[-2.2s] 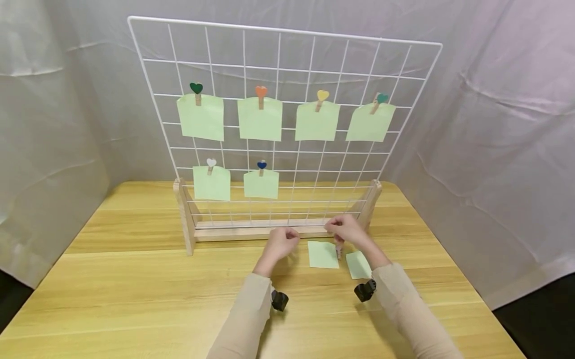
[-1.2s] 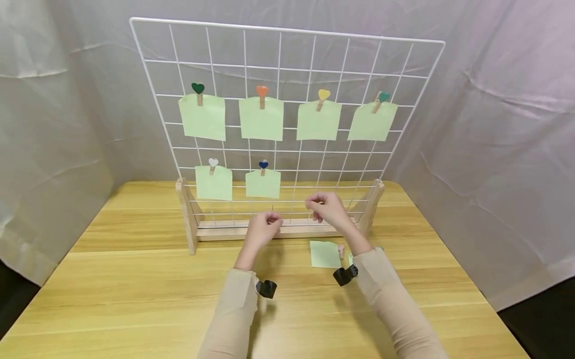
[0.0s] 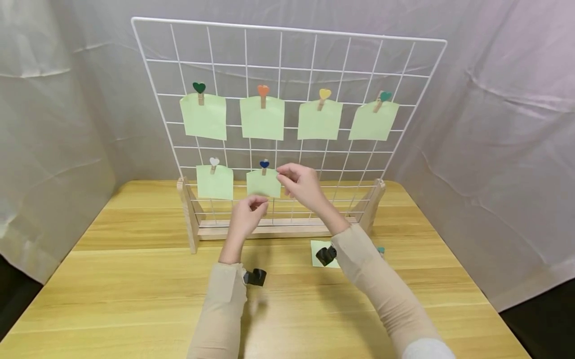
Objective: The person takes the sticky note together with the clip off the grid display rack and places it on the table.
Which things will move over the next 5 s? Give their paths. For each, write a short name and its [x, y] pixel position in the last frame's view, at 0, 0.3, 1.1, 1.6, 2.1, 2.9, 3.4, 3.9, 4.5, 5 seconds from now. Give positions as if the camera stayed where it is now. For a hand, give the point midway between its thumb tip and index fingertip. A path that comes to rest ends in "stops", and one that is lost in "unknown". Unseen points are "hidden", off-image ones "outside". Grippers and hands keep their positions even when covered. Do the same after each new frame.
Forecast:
left hand: [269, 202] [263, 197] [249, 188] [252, 188] [251, 186] [253, 187] [253, 187] [252, 188] [252, 191] [253, 193]
right hand: [279, 174] [274, 169] [267, 162] [265, 162] [265, 160] [265, 165] [266, 165] [268, 161] [273, 157] [276, 165]

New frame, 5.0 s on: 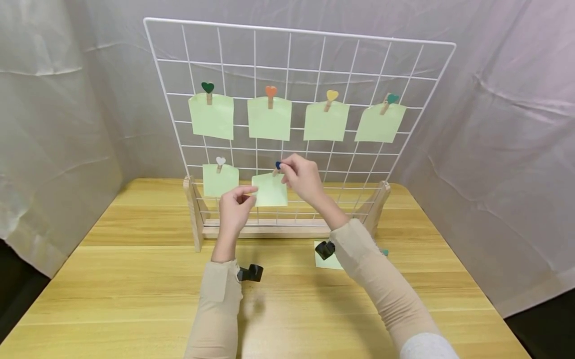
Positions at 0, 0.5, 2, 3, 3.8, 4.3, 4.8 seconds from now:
light green sticky note: [270, 190] [270, 194] [279, 213] [280, 225] [281, 236] [283, 239] [284, 244]
wooden clip with blue heart: [278, 168] [281, 175] [295, 193] [298, 212] [304, 222] [306, 227] [308, 235]
left hand: [258, 193] [259, 196] [269, 217] [270, 228] [271, 237] [273, 239] [276, 242]
right hand: [282, 166] [286, 172] [300, 190] [302, 207] [307, 219] [309, 223] [311, 232]

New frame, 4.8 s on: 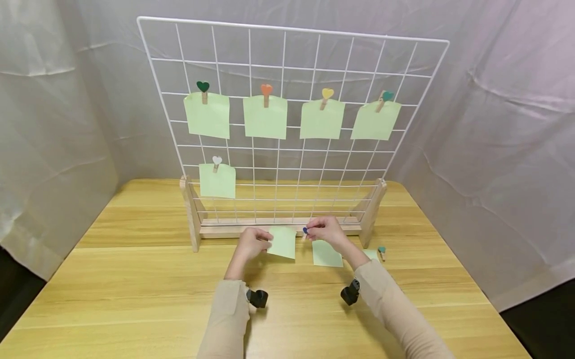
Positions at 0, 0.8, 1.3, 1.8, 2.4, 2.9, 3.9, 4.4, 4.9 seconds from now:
light green sticky note: [282, 242] [285, 248] [288, 250] stops
wooden clip with blue heart: [305, 233] [307, 245] [307, 248] stops
left hand: [273, 241] [278, 247] [280, 250] [279, 250] [278, 250] [274, 246] [265, 231] [260, 225] [253, 220]
right hand: [308, 230] [309, 240] [310, 244] [309, 245] [310, 246] [307, 243] [297, 228] [287, 220] [279, 211]

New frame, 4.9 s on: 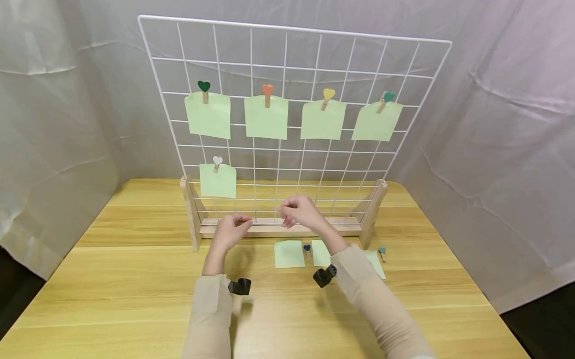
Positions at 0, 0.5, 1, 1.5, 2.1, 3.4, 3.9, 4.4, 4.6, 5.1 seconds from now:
left hand: [253, 220] [249, 212] [242, 203] [234, 203] [210, 197] [207, 190] stops
right hand: [279, 212] [274, 210] [267, 202] [256, 193] [241, 187] [223, 163] [219, 158] [219, 158] [219, 159] [217, 164]

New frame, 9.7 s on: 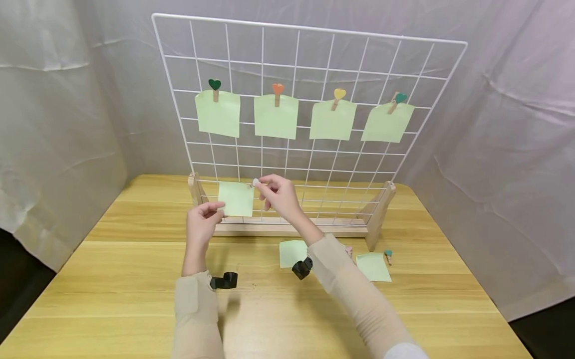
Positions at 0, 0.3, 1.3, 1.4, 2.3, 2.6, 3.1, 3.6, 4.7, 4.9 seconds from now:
light green sticky note: [236, 198] [239, 203] [244, 218] [244, 219] [250, 236] [251, 238] [252, 244] [253, 248] [256, 253] [256, 254]
wooden clip with white heart: [254, 183] [260, 190] [268, 216] [269, 218] [273, 235] [272, 238] [272, 249] [274, 251] stops
left hand: [225, 209] [228, 212] [231, 223] [232, 224] [238, 239] [239, 241] [240, 246] [241, 248] [243, 258] [241, 258]
right hand: [258, 183] [263, 189] [272, 212] [272, 214] [276, 233] [276, 235] [276, 245] [277, 246] stops

